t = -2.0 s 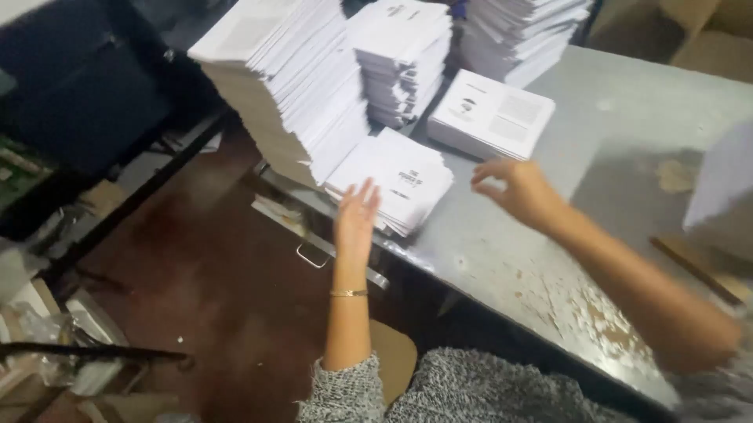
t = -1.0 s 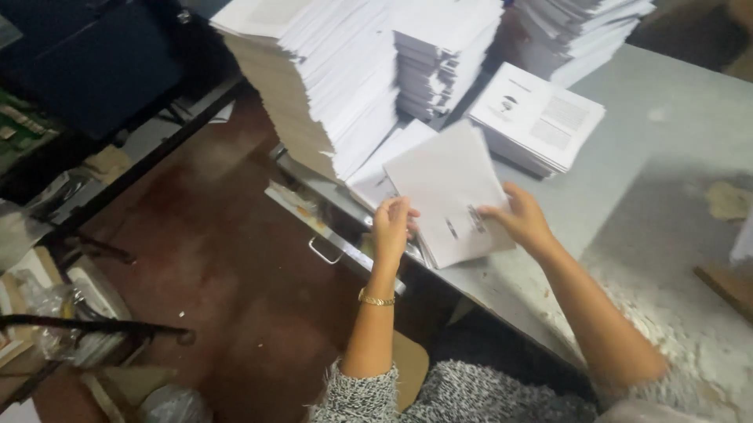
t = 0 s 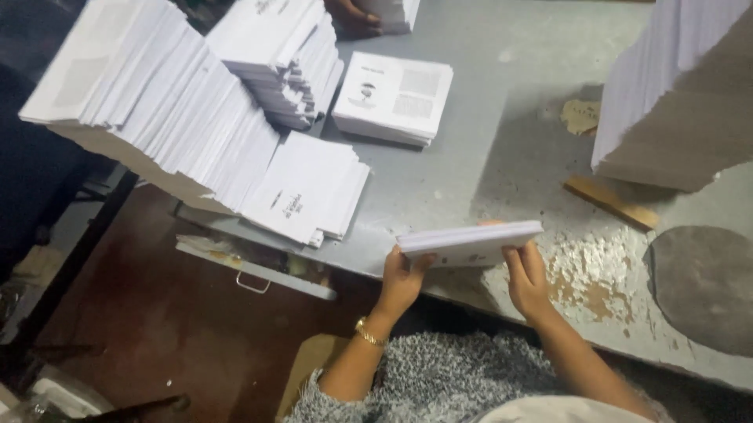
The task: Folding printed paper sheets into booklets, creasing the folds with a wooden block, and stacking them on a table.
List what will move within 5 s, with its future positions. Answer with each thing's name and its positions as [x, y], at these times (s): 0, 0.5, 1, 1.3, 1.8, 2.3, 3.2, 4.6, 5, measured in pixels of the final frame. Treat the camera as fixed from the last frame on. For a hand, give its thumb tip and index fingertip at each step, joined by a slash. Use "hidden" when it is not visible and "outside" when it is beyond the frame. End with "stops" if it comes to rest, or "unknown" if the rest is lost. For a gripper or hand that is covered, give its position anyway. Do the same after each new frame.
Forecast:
bundle of folded printed sheets with title page: [468, 244] [458, 226] [457, 228] [415, 224] [381, 220] stops
folded printed sheet: hidden hidden hidden hidden hidden hidden [462, 211] [521, 236] [521, 236]
folded printed sheet: hidden hidden hidden hidden hidden hidden hidden [445, 218] [468, 221]
left hand: [439, 254]/[428, 238] [430, 246]/[400, 217] [433, 256]/[427, 254] [389, 232]/[378, 234] [382, 247]/[363, 228] [380, 240]/[359, 228] [488, 291]/[496, 285] [464, 280]/[474, 274] [500, 315]/[502, 294]
right hand: [508, 244]/[501, 221] [496, 247]/[496, 230] [473, 265]/[471, 230] [413, 275]/[417, 239] [418, 283]/[416, 250] [416, 278]/[412, 246] [481, 250]/[464, 258] [474, 249]/[462, 238] [506, 246]/[502, 233]

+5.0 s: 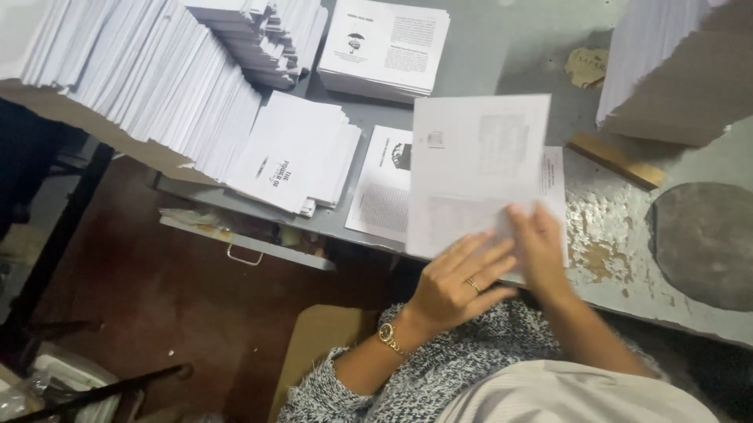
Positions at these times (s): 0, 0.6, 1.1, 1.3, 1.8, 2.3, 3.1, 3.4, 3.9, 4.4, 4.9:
bundle of folded printed sheets with title page: [382, 186] [382, 186] [382, 186] [382, 186] [382, 186] [382, 186] [382, 186] [382, 186] [382, 186] [448, 206] [453, 215]
folded printed sheet: [479, 182] [509, 202] [509, 202] [509, 202] hidden hidden hidden hidden hidden hidden hidden
folded printed sheet: hidden [404, 183] [464, 188] [474, 191] [515, 189] [504, 196] [504, 196] hidden hidden hidden hidden
folded printed sheet with umbrella picture: hidden hidden hidden hidden hidden [403, 179] [473, 201] [488, 192] [502, 198] [539, 192] [539, 192]
left hand: [509, 280]/[511, 259] [386, 213]/[351, 196] [467, 241]/[477, 237] [478, 251]/[494, 244] [403, 199]/[385, 185] [378, 207]/[359, 186] [517, 319]/[503, 275] [421, 216]/[399, 192] [388, 218]/[350, 202] [465, 257]/[492, 251] [520, 304]/[509, 279]
right hand: [514, 208]/[509, 194] [526, 211]/[526, 201] [474, 214]/[471, 189] [488, 218]/[477, 197] [559, 200]/[564, 178] [514, 213]/[523, 200] [504, 218]/[486, 222] [525, 213]/[533, 191] [527, 211]/[521, 201] [505, 223]/[492, 213] [508, 231]/[491, 225]

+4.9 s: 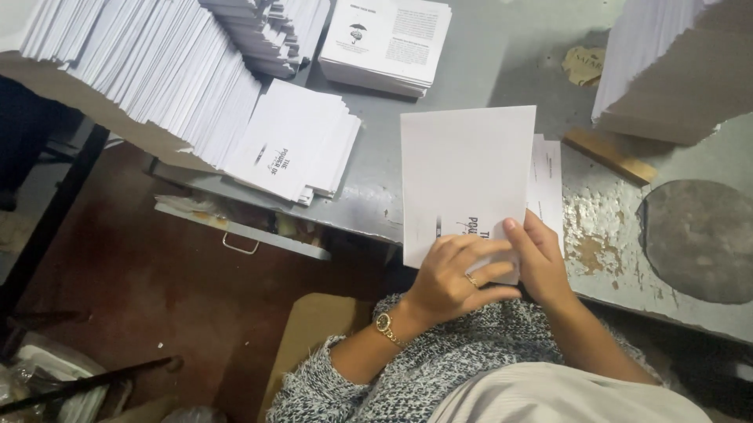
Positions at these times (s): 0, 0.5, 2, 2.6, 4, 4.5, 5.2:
bundle of folded printed sheets with title page: [467, 190] [499, 197] [533, 223] [495, 194] [487, 208] [583, 180] [489, 209]
left hand: [521, 292]/[511, 266] [440, 208]/[435, 218] [463, 232]/[459, 219] [452, 216]/[442, 203] [455, 225]/[441, 215] [449, 226]/[447, 217] [452, 227]/[438, 220]
right hand: [509, 221]/[492, 216] [521, 207]/[560, 179] [562, 220]/[547, 199] [520, 218]/[532, 197] [518, 222]/[524, 210] [578, 204]/[583, 182] [515, 227]/[530, 212]

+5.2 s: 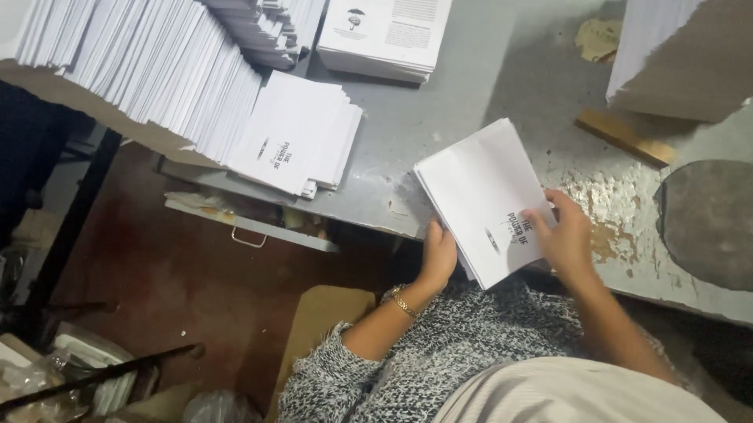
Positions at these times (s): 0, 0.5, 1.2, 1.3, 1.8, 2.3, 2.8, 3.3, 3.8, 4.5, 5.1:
bundle of folded printed sheets with title page: [486, 202] [520, 192] [499, 199] [510, 195] [518, 188] [500, 205] [513, 219] [515, 212] [495, 208] [560, 227] [619, 257]
left hand: [454, 218]/[441, 211] [458, 221]/[454, 210] [454, 220]/[452, 206] [446, 215]/[452, 207] [463, 225]/[451, 209] [464, 218]/[449, 196] [467, 225]/[462, 204] [457, 224]/[454, 218] [459, 224]/[444, 198] [525, 247]/[514, 229] [546, 257]/[525, 223]
right hand: [520, 216]/[537, 200] [589, 196]/[579, 175] [540, 212]/[554, 191] [554, 210]/[562, 194] [565, 208]/[567, 182] [526, 206]/[551, 178] [559, 221]/[558, 186] [550, 225]/[555, 194] [541, 219]/[539, 210] [605, 283]/[605, 269] [729, 279]/[726, 258]

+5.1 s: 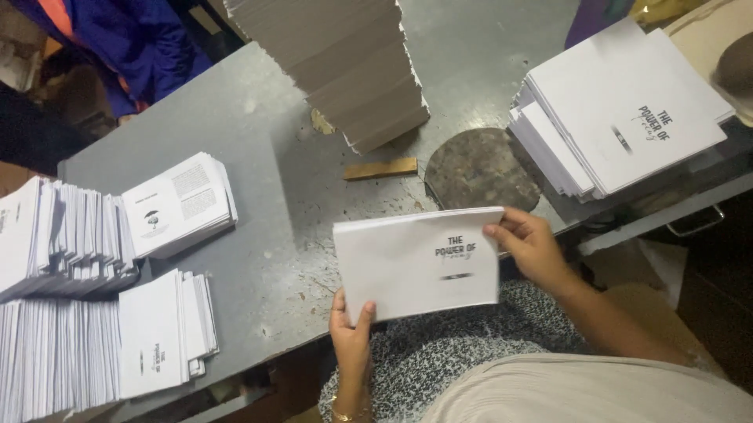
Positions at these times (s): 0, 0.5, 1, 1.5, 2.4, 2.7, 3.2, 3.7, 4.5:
bundle of folded printed sheets with title page: [419, 264] [465, 217] [644, 70] [628, 97] hidden hidden hidden hidden hidden
bundle of folded printed sheets with title page: [155, 333] [155, 333] [155, 333] [155, 333] [155, 333] [155, 333] [155, 343] [159, 301] [299, 276]
left hand: [372, 303]/[352, 282] [403, 265]/[403, 258] [556, 131]/[541, 127] [575, 133]/[537, 136] [325, 268]/[333, 262] [179, 364]/[162, 367] [184, 340]/[183, 356] [146, 370]/[152, 358] [260, 321]/[247, 308]
right hand: [487, 231]/[480, 216] [482, 215]/[472, 202] [452, 241]/[449, 238] [462, 231]/[460, 228] [471, 244]/[461, 242] [483, 226]/[471, 216] [434, 243]/[425, 239] [272, 303]/[269, 256] [347, 273]/[342, 254]

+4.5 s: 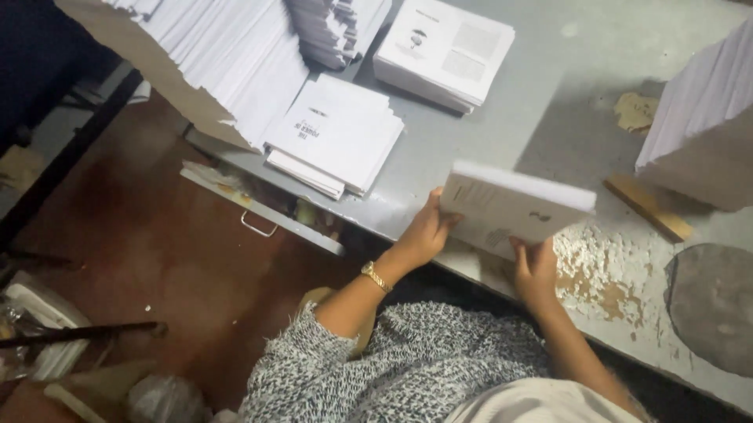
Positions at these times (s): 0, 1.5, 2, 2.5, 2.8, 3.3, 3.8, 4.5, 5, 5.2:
bundle of folded printed sheets with title page: [515, 211] [425, 186] stops
folded printed sheet: hidden hidden hidden [511, 214] [521, 227] [548, 236] [546, 247] [549, 252] [605, 253] [591, 252]
left hand: [465, 215]/[457, 192] [406, 201]/[386, 186] [404, 202]/[386, 186] [522, 299]/[537, 287] [524, 312]/[545, 301] [501, 261]/[504, 251] [531, 212]/[514, 179] [511, 195]/[525, 195] [617, 296]/[614, 257] [613, 295]/[603, 258]
right hand: [519, 243]/[534, 225] [447, 255]/[443, 233] [448, 256]/[443, 236] [537, 246]/[520, 260] [548, 261]/[532, 271] [584, 261]/[590, 240] [556, 318]/[556, 301] [552, 320]/[575, 288] [609, 303]/[616, 300] [625, 300]/[639, 288]

